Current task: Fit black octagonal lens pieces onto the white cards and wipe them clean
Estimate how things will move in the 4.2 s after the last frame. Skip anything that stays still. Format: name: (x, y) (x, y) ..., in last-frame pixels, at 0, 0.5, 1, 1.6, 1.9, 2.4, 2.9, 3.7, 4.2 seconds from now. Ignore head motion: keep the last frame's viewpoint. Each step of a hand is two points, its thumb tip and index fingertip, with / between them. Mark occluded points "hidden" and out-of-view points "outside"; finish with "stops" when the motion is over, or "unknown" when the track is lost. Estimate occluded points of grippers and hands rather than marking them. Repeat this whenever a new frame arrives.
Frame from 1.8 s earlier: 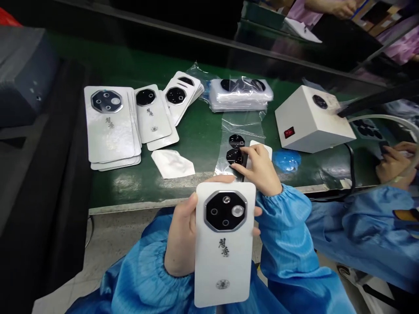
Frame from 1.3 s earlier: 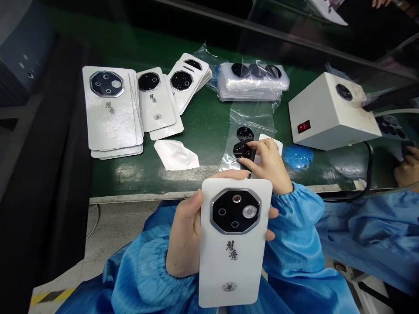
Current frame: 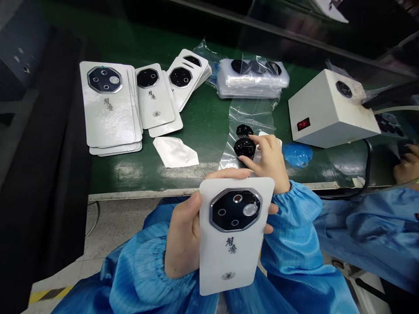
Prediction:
white card with octagonal camera frame: (233, 235) (231, 236) (228, 228) (234, 229) (235, 231) (235, 230) (233, 232) (232, 233) (230, 234)
black octagonal lens piece: (245, 148) (245, 149) (280, 169) (240, 202) (240, 202) (240, 203) (240, 202) (240, 204) (239, 206)
left hand: (215, 181)/(253, 176) (210, 177)/(245, 170) (206, 173)/(232, 162) (226, 198)/(240, 168) (232, 208)/(240, 167) (234, 209)/(243, 167) (241, 216)/(241, 168) (246, 225)/(243, 173) (248, 229)/(244, 174)
right hand: (241, 155)/(247, 137) (242, 155)/(247, 140) (270, 188)/(288, 150) (234, 219)/(246, 187) (235, 218)/(247, 188) (236, 215)/(249, 187) (235, 218)/(248, 188) (233, 218)/(248, 190) (235, 222)/(245, 190)

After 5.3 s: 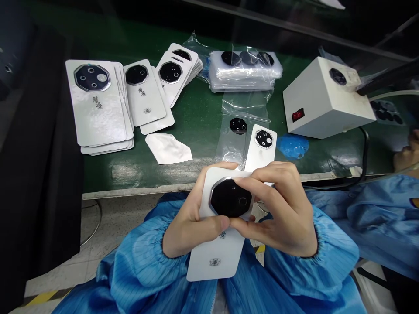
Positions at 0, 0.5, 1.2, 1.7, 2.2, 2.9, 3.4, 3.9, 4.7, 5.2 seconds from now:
white card with octagonal camera frame: (220, 224) (222, 226) (221, 228) (222, 228) (223, 233) (230, 231) (241, 233) (240, 233) (239, 231) (239, 230)
black octagonal lens piece: (231, 198) (232, 198) (231, 200) (231, 202) (231, 205) (236, 201) (247, 206) (245, 204) (241, 198) (240, 198)
left hand: (239, 221)/(235, 167) (234, 216)/(235, 165) (225, 206)/(237, 167) (224, 209)/(237, 171) (225, 212)/(233, 172) (227, 210)/(236, 166) (240, 216)/(250, 166) (240, 212)/(250, 163) (233, 205)/(241, 157) (236, 216)/(241, 157)
right hand: (229, 210)/(237, 185) (230, 208)/(239, 184) (226, 217)/(235, 186) (229, 219)/(236, 184) (235, 222)/(244, 194) (236, 214)/(247, 191) (251, 221)/(262, 192) (246, 217)/(252, 194) (242, 216)/(250, 185) (241, 219)/(253, 184)

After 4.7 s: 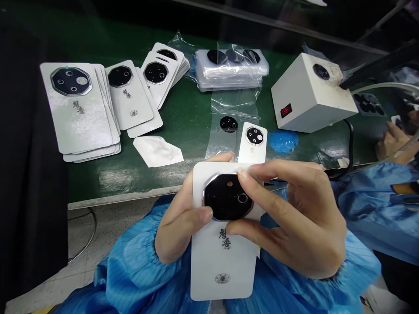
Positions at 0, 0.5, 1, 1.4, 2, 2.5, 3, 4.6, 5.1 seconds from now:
white card with octagonal camera frame: (226, 230) (225, 229) (224, 231) (223, 221) (232, 226) (227, 224) (228, 220) (202, 241) (141, 230)
black octagonal lens piece: (228, 197) (227, 197) (225, 194) (223, 196) (232, 204) (229, 193) (227, 198) (200, 202) (128, 197)
left hand: (220, 204)/(227, 156) (224, 215)/(226, 156) (223, 209)/(221, 153) (219, 207)/(218, 164) (224, 213)/(232, 184) (218, 201)/(228, 203) (220, 205)/(230, 207) (191, 219)/(204, 215) unknown
right hand: (231, 214)/(236, 183) (230, 217)/(238, 182) (225, 228)/(236, 176) (265, 192)/(273, 157) (250, 200)/(265, 211) (251, 188)/(256, 197) (246, 206)/(244, 211) unknown

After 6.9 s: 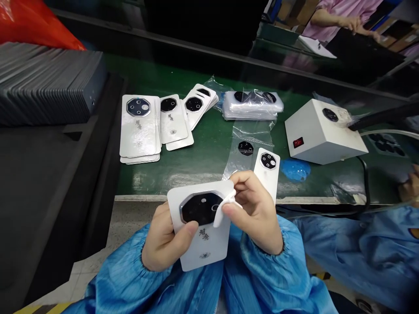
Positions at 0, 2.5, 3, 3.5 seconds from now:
white card with octagonal camera frame: (202, 227) (217, 243) (216, 238) (219, 243)
black octagonal lens piece: (202, 208) (212, 225) (213, 228) (216, 237)
white wiping cloth: (227, 206) (232, 230) (232, 228) (236, 232)
right hand: (219, 204)/(227, 192) (227, 226)/(246, 235) (226, 227)/(237, 234) (227, 233)/(246, 243)

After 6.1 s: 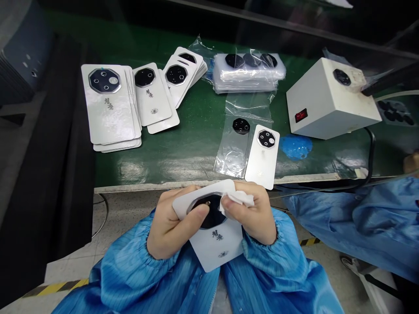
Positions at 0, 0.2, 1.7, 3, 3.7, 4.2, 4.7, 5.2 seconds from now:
white card with octagonal camera frame: (213, 227) (210, 228) (214, 232) (215, 203) (218, 214) (219, 227) (222, 221) (222, 215)
black octagonal lens piece: (208, 210) (206, 207) (210, 192) (217, 193) (221, 195) (219, 188) (224, 187) (227, 194)
white wiping cloth: (237, 201) (234, 200) (239, 203) (228, 198) (236, 206) (244, 207) (249, 205) (245, 210)
right hand: (218, 200)/(233, 214) (215, 202)/(230, 212) (227, 195)/(228, 208) (210, 216)/(215, 210) (216, 219)/(229, 222) (232, 198)/(228, 214) (234, 197)/(249, 221) (224, 216)/(238, 220)

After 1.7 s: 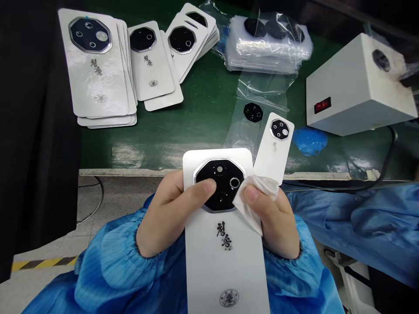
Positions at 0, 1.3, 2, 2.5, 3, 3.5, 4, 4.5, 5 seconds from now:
white card with octagonal camera frame: (224, 234) (223, 198) (227, 211) (230, 228) (233, 220) (232, 212) (234, 212) (223, 221) (228, 213)
black octagonal lens piece: (219, 184) (226, 185) (232, 189) (231, 180) (237, 180) (239, 188) (239, 191) (223, 194) (225, 204)
white wiping cloth: (255, 200) (238, 193) (249, 203) (262, 205) (267, 204) (261, 208) (260, 209) (250, 202) (234, 184)
left hand: (218, 180)/(217, 201) (223, 195)/(220, 208) (228, 201)/(223, 223) (230, 180)/(224, 200) (237, 201)/(229, 210) (224, 212)/(224, 224) (232, 210)/(223, 225) (213, 181)/(223, 206) (231, 196)/(206, 202)
right hand: (241, 190)/(239, 205) (215, 211)/(222, 205) (223, 217)/(239, 221) (247, 194)/(240, 212) (249, 193)/(265, 222) (233, 214)/(251, 220) (233, 213)/(258, 224) (236, 193)/(235, 210) (215, 190)/(245, 194)

